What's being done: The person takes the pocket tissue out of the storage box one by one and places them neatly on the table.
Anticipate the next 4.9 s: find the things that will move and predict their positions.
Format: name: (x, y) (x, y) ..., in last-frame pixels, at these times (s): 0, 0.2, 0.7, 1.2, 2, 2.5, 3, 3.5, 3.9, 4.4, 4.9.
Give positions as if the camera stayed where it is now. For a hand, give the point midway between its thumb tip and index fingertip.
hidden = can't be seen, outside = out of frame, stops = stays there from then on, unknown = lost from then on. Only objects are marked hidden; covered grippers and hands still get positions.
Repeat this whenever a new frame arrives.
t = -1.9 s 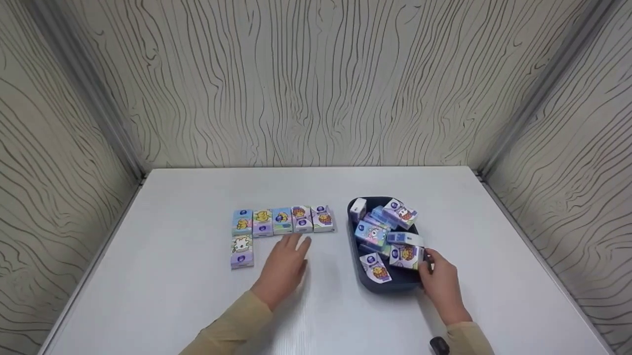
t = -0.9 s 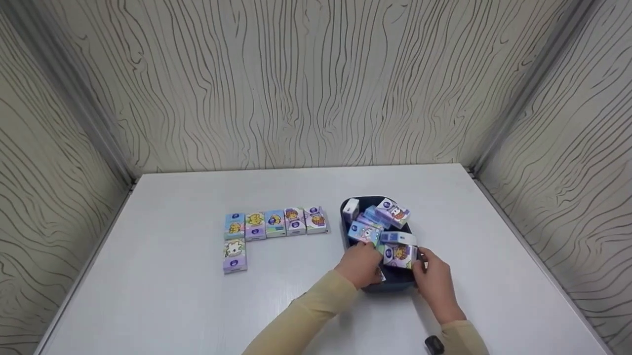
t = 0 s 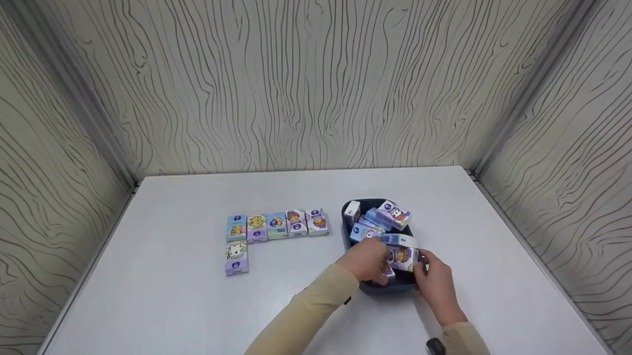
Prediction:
purple and white tissue pack with yellow character in a basket: (388, 272) (390, 272) (351, 262) (303, 283) (259, 250) stops
blue tissue pack with yellow character: (399, 240) (399, 240) (399, 240) (399, 240) (399, 240) (399, 240) (399, 240) (408, 241) (409, 251) (401, 247) (367, 236)
left hand: (393, 281) (398, 279) (361, 272) (314, 293) (278, 270) (296, 261) (378, 258) (411, 249) (409, 263) (402, 258) (364, 252)

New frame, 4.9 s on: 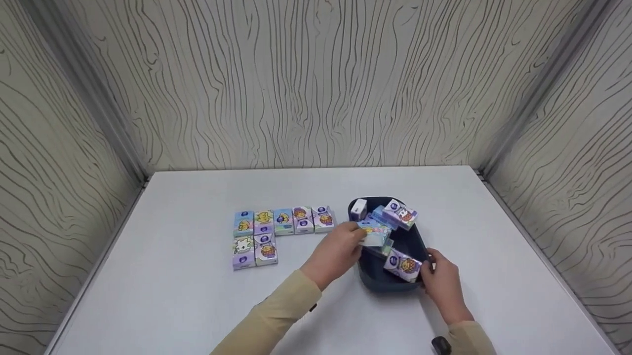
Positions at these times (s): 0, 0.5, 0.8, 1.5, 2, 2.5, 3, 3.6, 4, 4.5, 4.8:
blue tissue pack with yellow character: (373, 234) (316, 254) (313, 255) (287, 244) stops
left hand: (370, 249) (328, 270) (326, 275) (305, 264) (302, 264) (338, 259) (384, 251) (386, 247) (392, 253) (389, 257) (395, 258)

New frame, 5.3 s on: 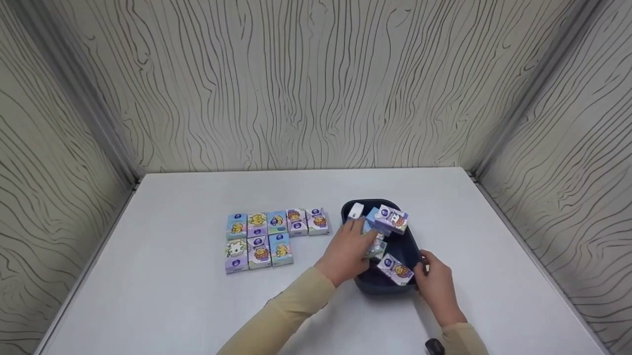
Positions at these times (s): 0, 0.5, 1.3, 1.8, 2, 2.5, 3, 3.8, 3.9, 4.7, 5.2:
blue and pink tissue pack with white cat: (370, 240) (326, 241) (307, 246) (302, 243) stops
lilac tissue pack with yellow character: (355, 212) (355, 212) (355, 212) (355, 212) (355, 212) (355, 212) (358, 210) (357, 210) (356, 210) (352, 211) (326, 237)
left hand: (379, 253) (338, 255) (326, 262) (321, 263) (322, 261) (349, 232) (367, 221) (367, 223) (367, 222) (357, 219) (344, 249)

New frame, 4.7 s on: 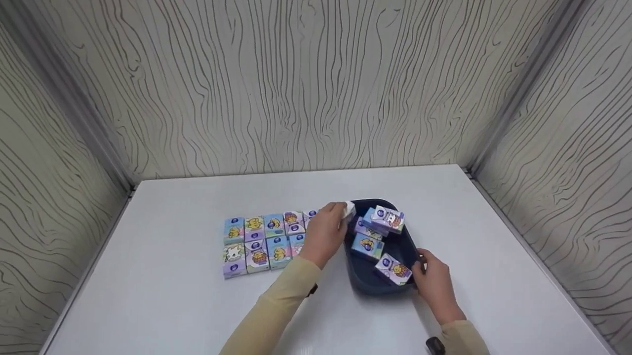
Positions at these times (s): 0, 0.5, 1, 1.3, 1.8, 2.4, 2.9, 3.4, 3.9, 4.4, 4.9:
lilac tissue pack with yellow character: (348, 212) (323, 238) (323, 245) stops
purple and white tissue pack with white cat in a basket: (388, 219) (388, 219) (388, 219) (388, 219) (388, 219) (388, 219) (393, 223) (389, 229) (382, 229) (376, 237) (332, 257)
left hand: (354, 220) (341, 250) (340, 268) (336, 265) (342, 252) (391, 232) (398, 234) (402, 242) (393, 243) (385, 245) (343, 266)

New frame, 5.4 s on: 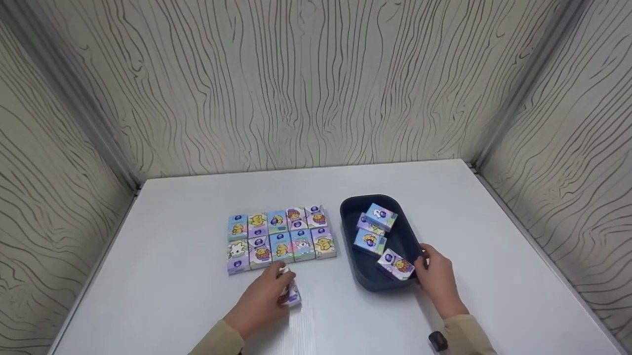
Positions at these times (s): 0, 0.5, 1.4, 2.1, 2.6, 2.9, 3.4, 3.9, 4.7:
purple and white tissue pack with white cat in a basket: (289, 290) (254, 292) (244, 286) stops
purple and white tissue pack with yellow character in a basket: (396, 264) (396, 264) (396, 264) (396, 264) (402, 269) (402, 268) (398, 270) (399, 261) (356, 249)
left hand: (299, 300) (264, 303) (287, 296) (400, 271) (408, 278) (407, 279) (401, 275) (401, 270) (362, 258)

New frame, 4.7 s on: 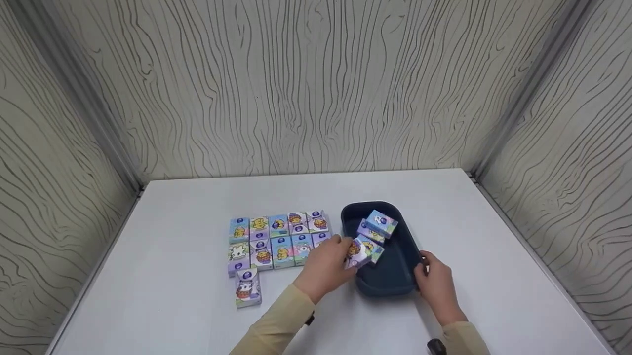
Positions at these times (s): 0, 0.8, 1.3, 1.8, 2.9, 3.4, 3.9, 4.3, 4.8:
purple and white tissue pack with yellow character in a basket: (357, 253) (317, 285) (313, 282) (286, 278) (264, 280) stops
left hand: (362, 263) (326, 298) (329, 309) (305, 304) (283, 301) (320, 277) (378, 263) (384, 267) (387, 270)

